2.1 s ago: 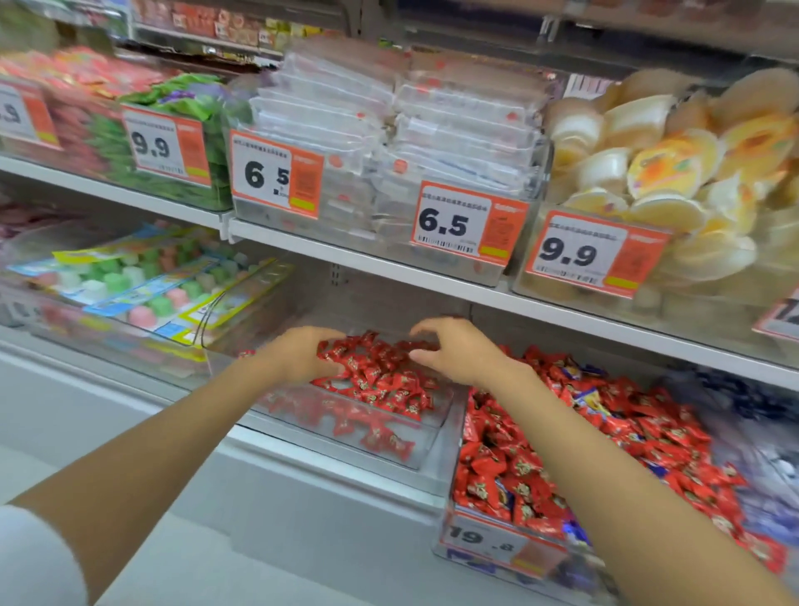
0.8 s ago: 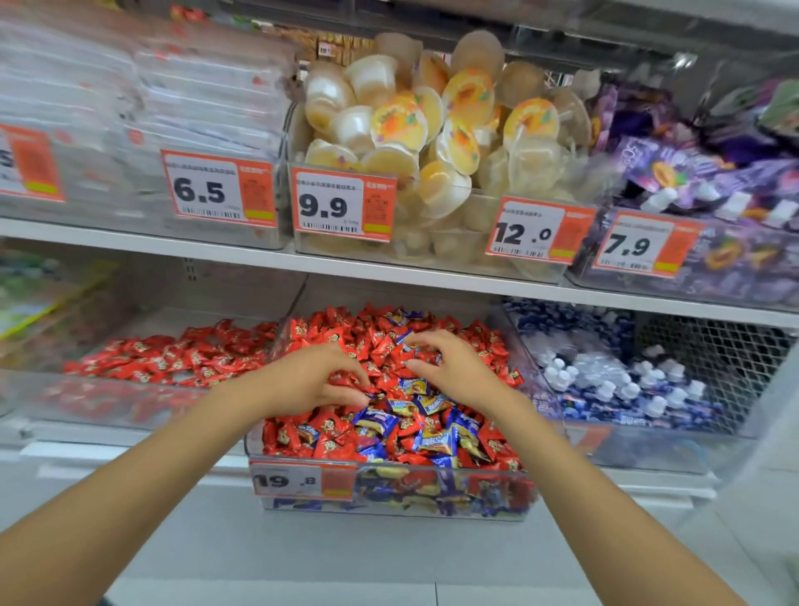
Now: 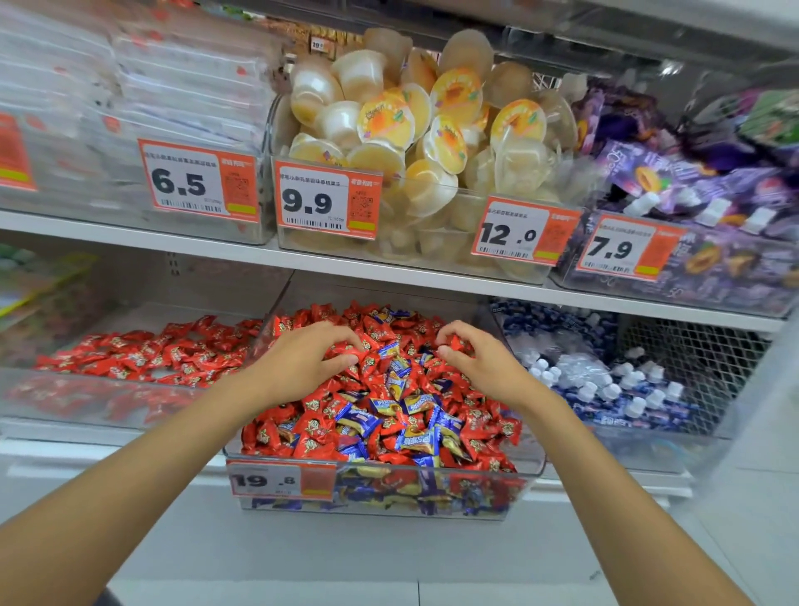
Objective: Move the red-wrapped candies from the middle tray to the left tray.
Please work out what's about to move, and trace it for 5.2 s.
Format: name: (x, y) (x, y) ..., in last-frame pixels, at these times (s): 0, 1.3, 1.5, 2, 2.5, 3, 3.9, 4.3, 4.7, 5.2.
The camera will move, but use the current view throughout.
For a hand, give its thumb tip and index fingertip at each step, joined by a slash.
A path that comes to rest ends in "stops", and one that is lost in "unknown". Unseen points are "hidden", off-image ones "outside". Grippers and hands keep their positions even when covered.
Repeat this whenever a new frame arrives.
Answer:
bunch of red-wrapped candies: (342, 350) (339, 369) (339, 369) (326, 354) (185, 311) hidden hidden hidden hidden hidden
bunch of red-wrapped candies: (454, 344) (458, 363) (451, 386) (446, 356) (308, 331) hidden hidden hidden hidden hidden
bunch of red-wrapped candies: hidden hidden hidden hidden hidden hidden hidden hidden (341, 345) (345, 375)
bunch of red-wrapped candies: hidden hidden hidden hidden hidden hidden hidden (383, 372) (440, 338) (419, 384)
left hand: (360, 361)/(365, 350) (354, 386)/(352, 361) (349, 383)/(351, 353) (346, 370)/(346, 351) (208, 328)/(197, 317) (147, 346)/(139, 311) (363, 359)/(356, 347) (344, 355)/(346, 349) (350, 348)/(364, 340) (357, 394)/(358, 385)
right hand: (438, 346)/(435, 346) (438, 376)/(437, 370) (430, 403)/(429, 395) (429, 365)/(431, 356) (290, 352)/(288, 335) (193, 325)/(204, 300) (419, 348)/(408, 338) (362, 390)/(370, 373) (432, 343)/(413, 328) (404, 400)/(403, 389)

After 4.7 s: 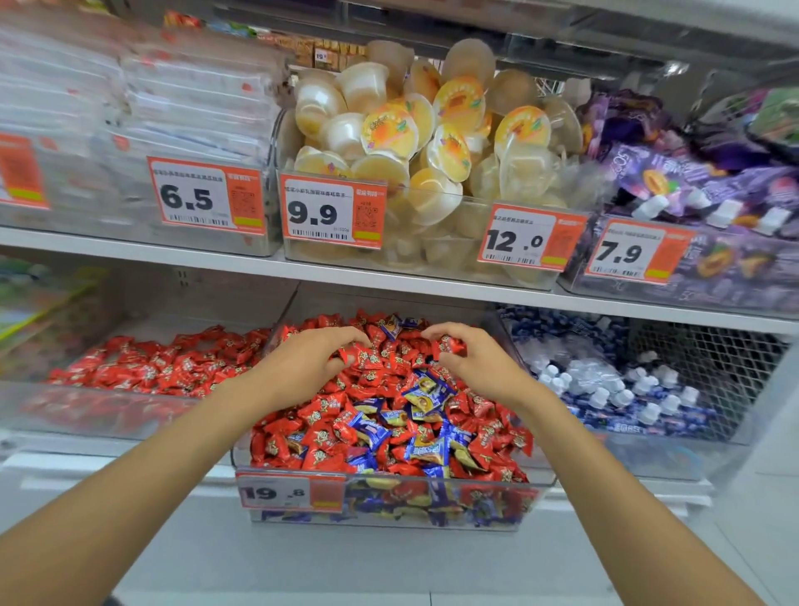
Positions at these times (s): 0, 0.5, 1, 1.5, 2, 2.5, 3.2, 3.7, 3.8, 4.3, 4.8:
bunch of red-wrapped candies: (348, 355) (353, 385) (368, 360) (363, 366) (360, 358) (350, 356) (131, 325) hidden hidden hidden hidden
bunch of red-wrapped candies: (448, 346) (427, 393) (454, 346) (400, 380) (428, 346) (425, 354) (190, 327) hidden hidden hidden hidden
left hand: (357, 358)/(372, 349) (366, 404)/(366, 395) (376, 368)/(391, 345) (370, 376)/(375, 355) (371, 370)/(375, 342) (363, 368)/(368, 339) (137, 338)/(142, 325) (222, 349)/(229, 324) (280, 348)/(288, 327) (353, 407)/(351, 385) (349, 371)/(356, 358)
right hand: (440, 351)/(420, 336) (413, 409)/(411, 398) (433, 353)/(427, 346) (387, 407)/(379, 364) (413, 360)/(418, 342) (410, 369)/(417, 353) (184, 333)/(186, 317) (304, 333)/(304, 323) (354, 352)/(350, 342) (430, 372)/(419, 366) (367, 391)/(371, 372)

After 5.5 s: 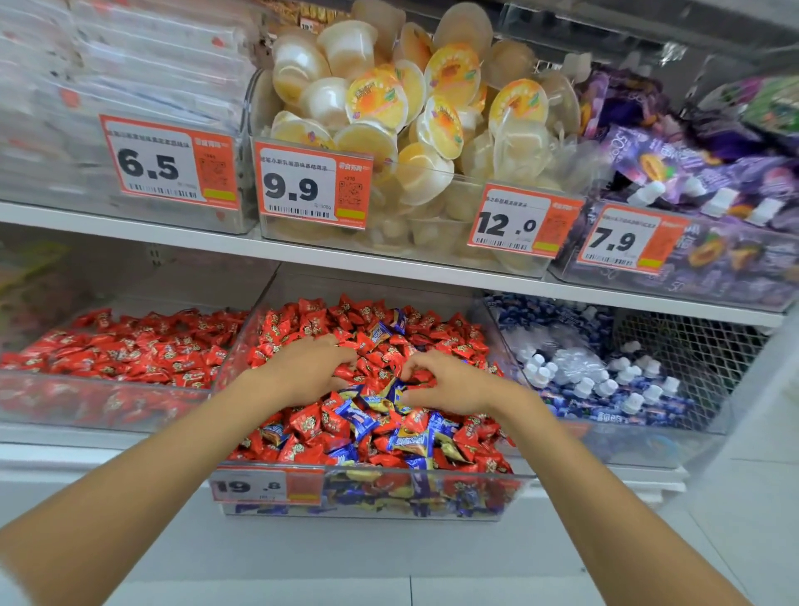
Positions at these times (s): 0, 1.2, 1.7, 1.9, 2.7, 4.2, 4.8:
bunch of red-wrapped candies: (347, 371) (319, 394) (318, 408) (319, 411) (183, 319) hidden hidden
bunch of red-wrapped candies: (419, 375) (444, 384) (443, 378) (410, 404) (317, 329) hidden hidden
left hand: (352, 381)/(356, 361) (336, 414)/(349, 403) (337, 434)/(345, 420) (337, 436)/(346, 417) (205, 337)/(214, 323) (352, 393)/(334, 375) (349, 383)/(342, 359)
right hand: (403, 395)/(399, 383) (421, 400)/(425, 393) (409, 392)/(432, 389) (381, 432)/(386, 414) (286, 333)/(294, 343) (427, 359)/(416, 354) (384, 354)/(397, 353)

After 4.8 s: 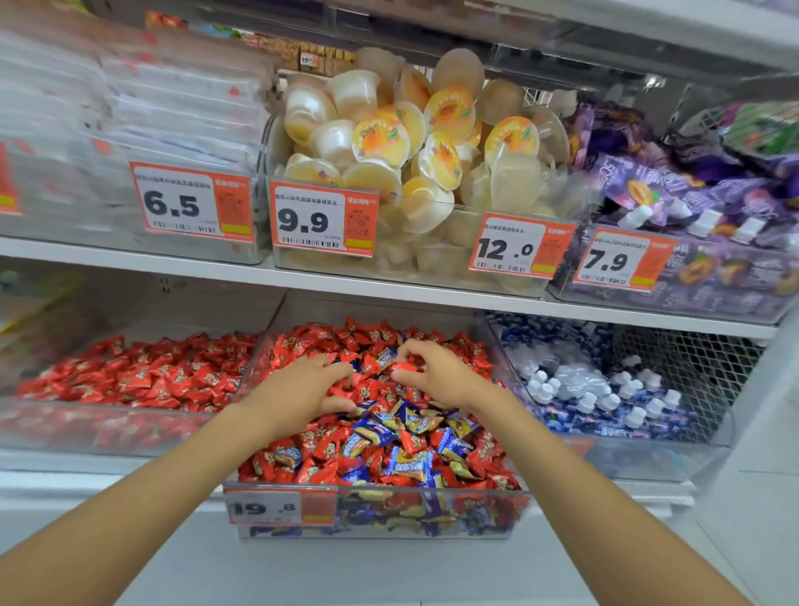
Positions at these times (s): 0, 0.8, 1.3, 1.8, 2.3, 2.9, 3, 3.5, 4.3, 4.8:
bunch of red-wrapped candies: hidden (348, 379) (318, 353) (302, 341) (94, 332) hidden hidden hidden hidden hidden
bunch of red-wrapped candies: (406, 367) (448, 364) (372, 375) (387, 361) (218, 332) hidden hidden hidden hidden hidden
bunch of red-wrapped candies: hidden hidden hidden hidden hidden hidden hidden hidden (323, 358) (347, 378)
bunch of red-wrapped candies: hidden hidden hidden hidden hidden hidden hidden hidden (407, 362) (462, 359)
left hand: (359, 403)/(351, 380) (367, 396)/(363, 383) (334, 356)/(333, 352) (322, 344)/(324, 337) (112, 338)/(111, 334) (129, 367)/(142, 311) (163, 358)/(180, 317) (348, 411)/(347, 382) (351, 370)/(323, 360) (377, 395)/(364, 394)
right hand: (391, 375)/(404, 373) (424, 370)/(433, 366) (356, 396)/(350, 363) (376, 370)/(374, 351) (211, 345)/(213, 329) (245, 327)/(244, 322) (299, 340)/(291, 336) (421, 384)/(409, 379) (389, 373)/(393, 364) (441, 364)/(449, 356)

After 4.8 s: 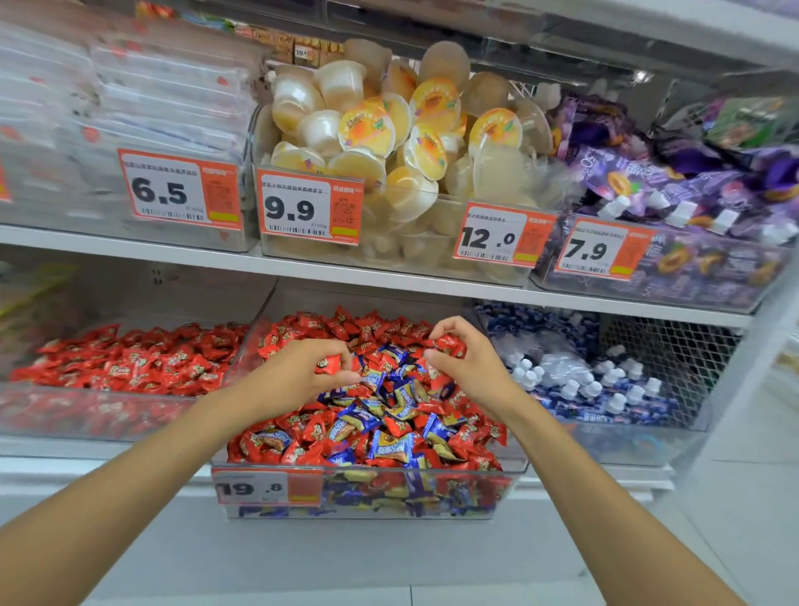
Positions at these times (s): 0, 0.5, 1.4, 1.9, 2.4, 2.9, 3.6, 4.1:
bunch of red-wrapped candies: (333, 364) (327, 388) (313, 406) (298, 371) (155, 320) hidden hidden hidden
bunch of red-wrapped candies: (447, 346) (446, 387) (438, 378) (430, 381) (277, 328) hidden hidden hidden
left hand: (363, 380)/(350, 379) (359, 421)/(350, 408) (338, 431)/(341, 420) (323, 379)/(333, 380) (173, 315)/(181, 318) (126, 327)/(124, 306) (338, 442)/(338, 411) (341, 405)/(338, 397)
right hand: (426, 351)/(433, 343) (428, 391)/(425, 391) (423, 386)/(422, 381) (413, 388)/(412, 384) (262, 336)/(261, 331) (177, 322)/(189, 300) (395, 412)/(394, 380) (407, 367)/(408, 355)

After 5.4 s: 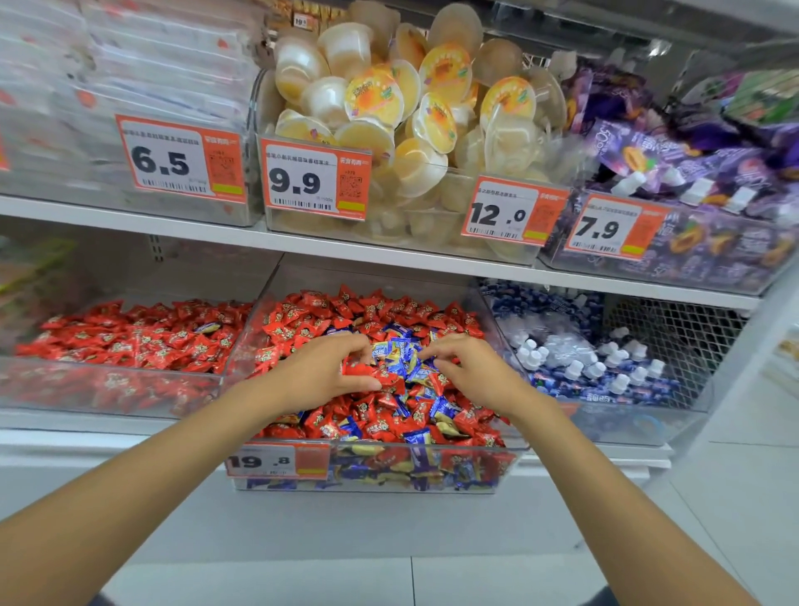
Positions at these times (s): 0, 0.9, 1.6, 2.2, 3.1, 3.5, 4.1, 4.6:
bunch of red-wrapped candies: (358, 369) (324, 346) (331, 389) (330, 345) (49, 275) hidden hidden hidden
bunch of red-wrapped candies: hidden hidden (411, 364) (412, 361) (185, 276) hidden hidden hidden
blue-wrapped candy: hidden hidden hidden hidden hidden (200, 326) (190, 293) hidden
left hand: (380, 384)/(367, 373) (343, 350)/(346, 357) (349, 420)/(361, 388) (344, 350)/(342, 349) (81, 287)/(68, 286) (47, 333)/(102, 321) (90, 332)/(95, 328) (350, 373)/(351, 356)
right hand: (434, 359)/(417, 354) (357, 405)/(352, 366) (394, 373)/(382, 343) (397, 370)/(392, 349) (159, 295)/(174, 283) (202, 315)/(203, 291) (190, 301)/(183, 285) (423, 380)/(411, 366)

